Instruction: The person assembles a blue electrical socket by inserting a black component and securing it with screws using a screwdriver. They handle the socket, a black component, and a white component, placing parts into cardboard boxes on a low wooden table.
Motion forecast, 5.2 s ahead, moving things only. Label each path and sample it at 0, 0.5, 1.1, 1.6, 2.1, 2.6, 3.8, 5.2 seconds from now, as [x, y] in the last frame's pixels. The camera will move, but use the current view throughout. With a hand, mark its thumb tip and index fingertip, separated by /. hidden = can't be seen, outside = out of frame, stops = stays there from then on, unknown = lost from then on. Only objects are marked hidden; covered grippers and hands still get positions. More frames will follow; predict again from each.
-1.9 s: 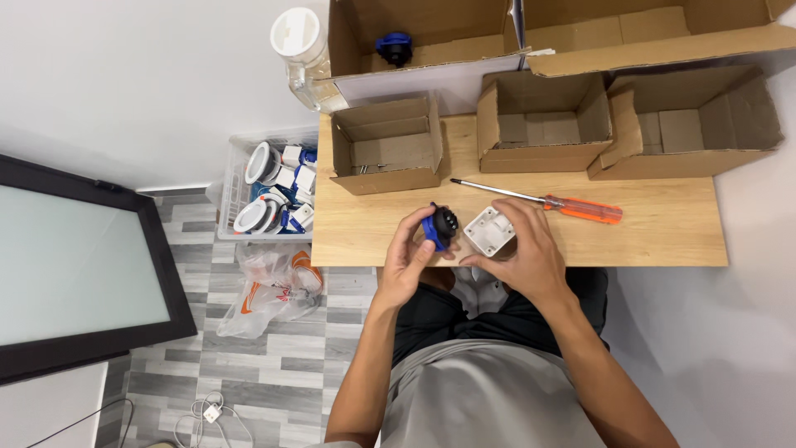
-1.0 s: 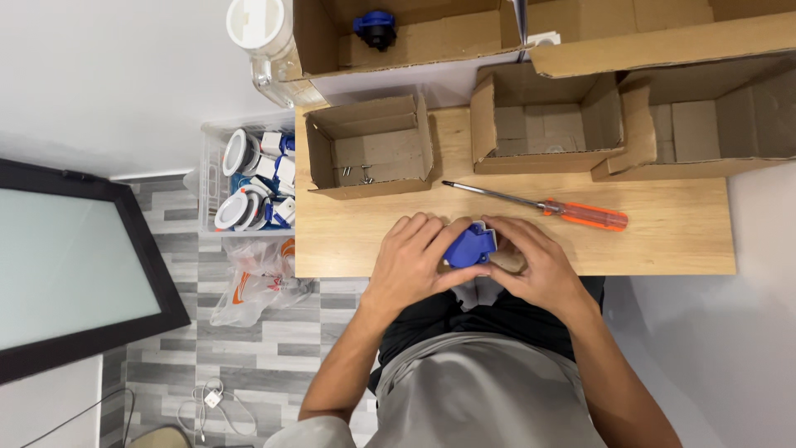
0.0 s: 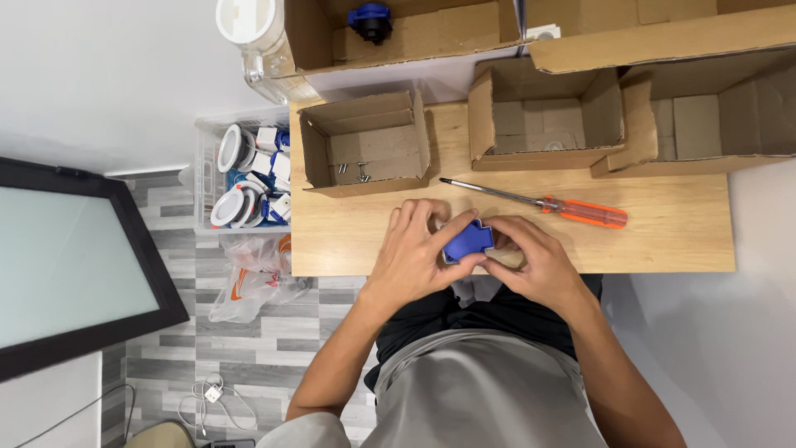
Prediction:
white socket housing: [476, 235] [452, 255] [453, 258] [454, 256] [457, 254] [464, 260] [482, 236] [476, 231]
small white plastic cap: [553, 146] hidden hidden hidden hidden [545, 120] [496, 240] [492, 236]
left hand: [484, 264]/[478, 218] [485, 261]/[480, 224] [485, 268]/[480, 219] [486, 268]/[481, 219] [484, 266]/[480, 221] [491, 271]/[477, 216] [484, 269]/[474, 228] [477, 262]/[469, 245]
right hand: [485, 264]/[485, 228] [517, 221]/[509, 184] [547, 155]/[543, 142] [564, 146]/[571, 133] [592, 134]/[578, 134] [546, 134]/[536, 132] [499, 253]/[497, 239] [506, 239]/[514, 247]

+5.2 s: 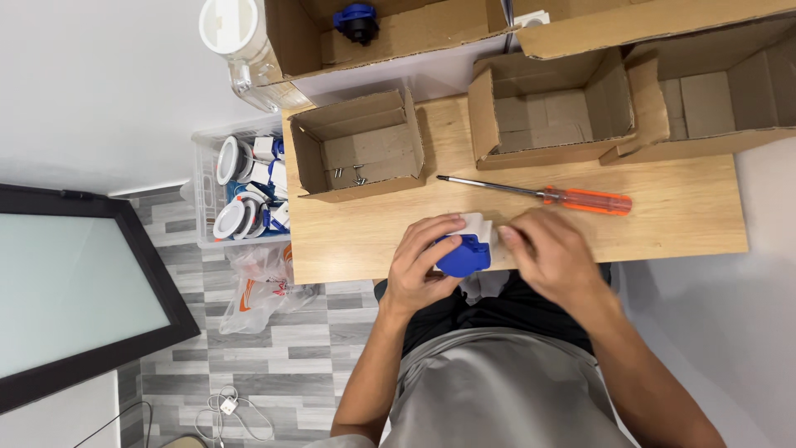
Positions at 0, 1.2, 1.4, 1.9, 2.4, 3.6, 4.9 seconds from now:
white socket housing: [474, 229] [466, 246] stops
orange-handled screwdriver: [545, 194] [588, 211] [595, 206] [514, 214] [457, 209] [569, 222] [573, 265]
small cardboard box of screws: [357, 146] [357, 146] [357, 146] [369, 182] [377, 188] [365, 179] [371, 176]
small metal screw: hidden hidden hidden hidden [370, 202] [398, 202] [414, 246]
left hand: [478, 260]/[468, 243] [445, 261]/[419, 234] [362, 212]/[339, 196] [348, 235]/[355, 234] [353, 240]/[360, 240] [382, 244]/[355, 227] [416, 257]/[417, 252]
right hand: [507, 235]/[516, 242] [631, 229]/[656, 219] [647, 233]/[675, 212] [557, 245]/[589, 220] [487, 235]/[505, 211] [635, 251]/[677, 225] [634, 295]/[678, 277]

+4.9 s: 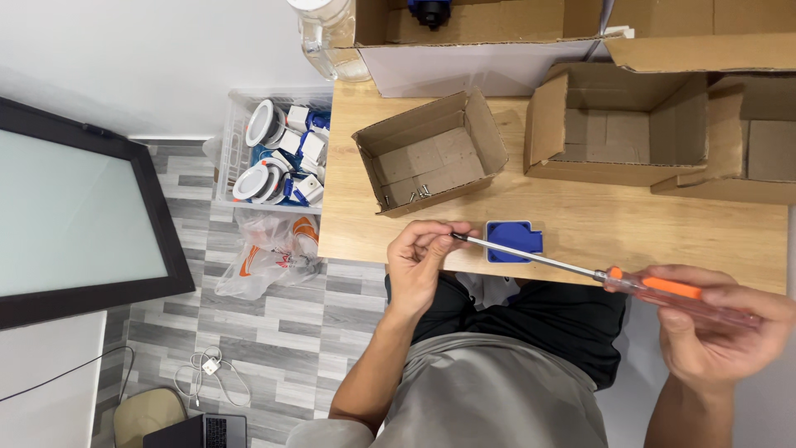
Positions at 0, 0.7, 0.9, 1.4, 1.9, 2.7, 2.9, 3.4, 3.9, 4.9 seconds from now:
orange-handled screwdriver: [609, 277] [679, 243] [701, 203] [619, 195] [617, 176] [601, 190] [609, 178] [603, 190] [609, 174] [612, 195]
small metal screw: [449, 233] [500, 245] [547, 221] [544, 227] hidden hidden hidden hidden hidden hidden
left hand: [451, 243]/[452, 239] [516, 274]/[508, 239] [541, 279]/[519, 214] [554, 277]/[537, 222] stops
right hand: [671, 316]/[722, 306] outside/[762, 197] [754, 216]/outside [622, 209]/[655, 139] [573, 195]/[632, 114] [623, 212]/[596, 128] [574, 203]/[599, 118] [535, 195]/[584, 122] [565, 197]/[598, 114] [566, 197]/[596, 147]

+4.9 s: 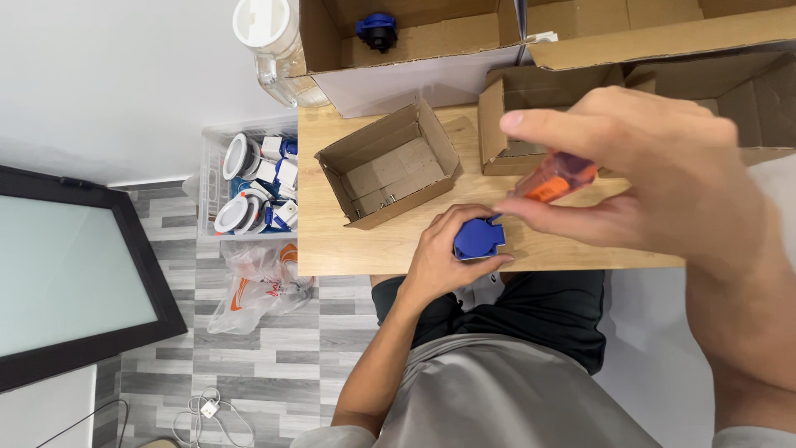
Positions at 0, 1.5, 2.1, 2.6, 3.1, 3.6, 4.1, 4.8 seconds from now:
orange-handled screwdriver: [541, 184] [535, 199] [534, 193] [532, 187] [524, 194] [526, 213] [616, 247] [503, 171]
left hand: [515, 267]/[494, 222] [516, 267]/[495, 223] [515, 266]/[492, 223] [517, 267]/[496, 221] [516, 267]/[494, 221] [514, 269]/[492, 224] [514, 264]/[488, 222] [500, 252]/[485, 213]
right hand: [504, 192]/[521, 144] [568, 213]/[509, 160] [480, 225]/[511, 159] [517, 221]/[512, 152] [542, 209]/[497, 154] [501, 248]/[534, 172] [636, 287]/[578, 284] [543, 167]/[537, 169]

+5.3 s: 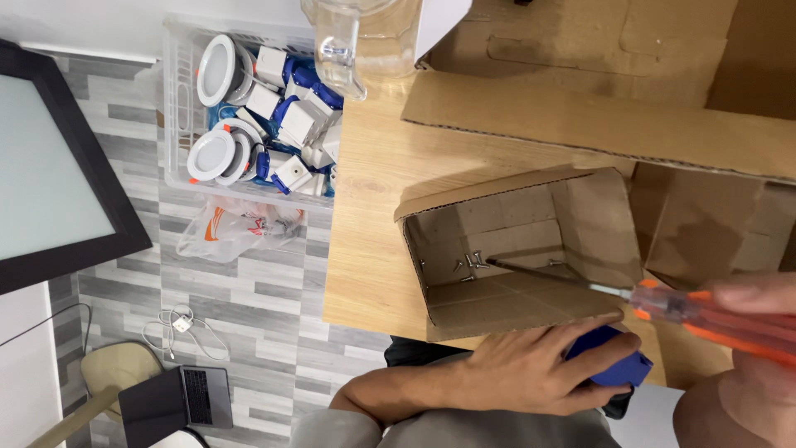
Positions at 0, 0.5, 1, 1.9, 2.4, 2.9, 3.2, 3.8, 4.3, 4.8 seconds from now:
blue socket with black insert: [612, 357] [616, 357] [626, 373] stops
orange-handled screwdriver: [655, 300] hidden hidden [790, 437] outside [785, 406] [777, 394] [739, 391] outside outside
small metal screw: [555, 263] hidden hidden [569, 366] [599, 395] [546, 347] [558, 356] [550, 350] [565, 380] outside
left hand: [627, 392]/[633, 344] [629, 392]/[642, 348] outside/[614, 389] [609, 433]/[618, 426] [610, 438]/[631, 441] [581, 411]/[590, 408] [588, 411]/[598, 410] [577, 400]/[591, 405] [577, 407]/[588, 411] outside

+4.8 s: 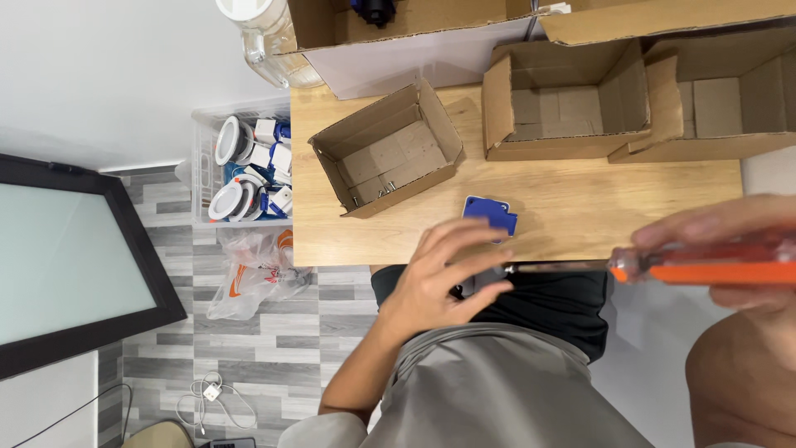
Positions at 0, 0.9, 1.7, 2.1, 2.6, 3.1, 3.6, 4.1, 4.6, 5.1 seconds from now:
white socket housing: [486, 212] [491, 238] stops
orange-handled screwdriver: [634, 265] [586, 191] [577, 169] [590, 156] [591, 169] [574, 171] [571, 176] [579, 178] [565, 184] [575, 181]
small metal screw: [507, 268] [523, 208] hidden hidden hidden hidden hidden hidden hidden hidden
left hand: [512, 288]/[510, 257] [539, 253]/[512, 195] [538, 260]/[524, 199] [537, 249]/[524, 206] [535, 249]/[522, 207] [535, 248]/[521, 207] [536, 249]/[523, 206] [535, 247]/[515, 217] [535, 249]/[523, 205] [534, 248]/[522, 209]
right hand: [717, 276]/[684, 229] [580, 208]/[660, 150] [589, 202]/[600, 123] [522, 172]/[567, 101] [617, 200]/[568, 110] [503, 181]/[548, 136] [590, 203]/[540, 143] [490, 198]/[547, 121] [587, 205]/[532, 157] [489, 212]/[546, 137]

